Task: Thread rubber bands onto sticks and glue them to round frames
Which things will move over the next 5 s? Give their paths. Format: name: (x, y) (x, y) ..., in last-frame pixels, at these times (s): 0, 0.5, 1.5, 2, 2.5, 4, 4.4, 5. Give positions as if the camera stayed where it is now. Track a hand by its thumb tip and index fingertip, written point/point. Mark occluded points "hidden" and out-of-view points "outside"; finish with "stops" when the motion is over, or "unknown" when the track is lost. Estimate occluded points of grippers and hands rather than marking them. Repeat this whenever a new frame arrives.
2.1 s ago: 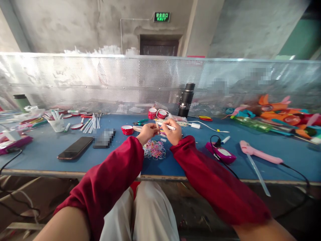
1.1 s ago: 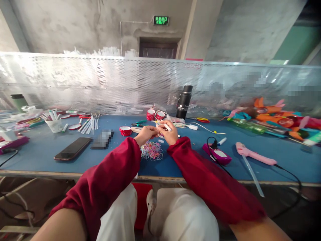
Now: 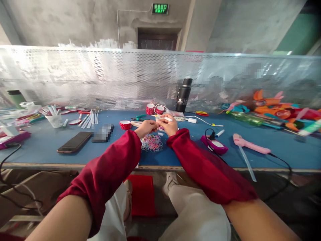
white marker pen: (167, 119) (168, 119) (159, 114) (158, 120) (152, 127) stops
small wooden stick: (156, 122) (156, 122) (150, 116) (140, 121) (140, 125) stops
left hand: (162, 125)/(158, 128) (161, 127)/(158, 128) (156, 122)/(154, 123) (144, 127)/(143, 126) (145, 130)/(140, 133) (146, 131)/(141, 134) stops
right hand: (156, 121)/(161, 118) (156, 121)/(161, 118) (149, 116)/(155, 114) (153, 116)/(150, 115) (146, 125)/(148, 126) stops

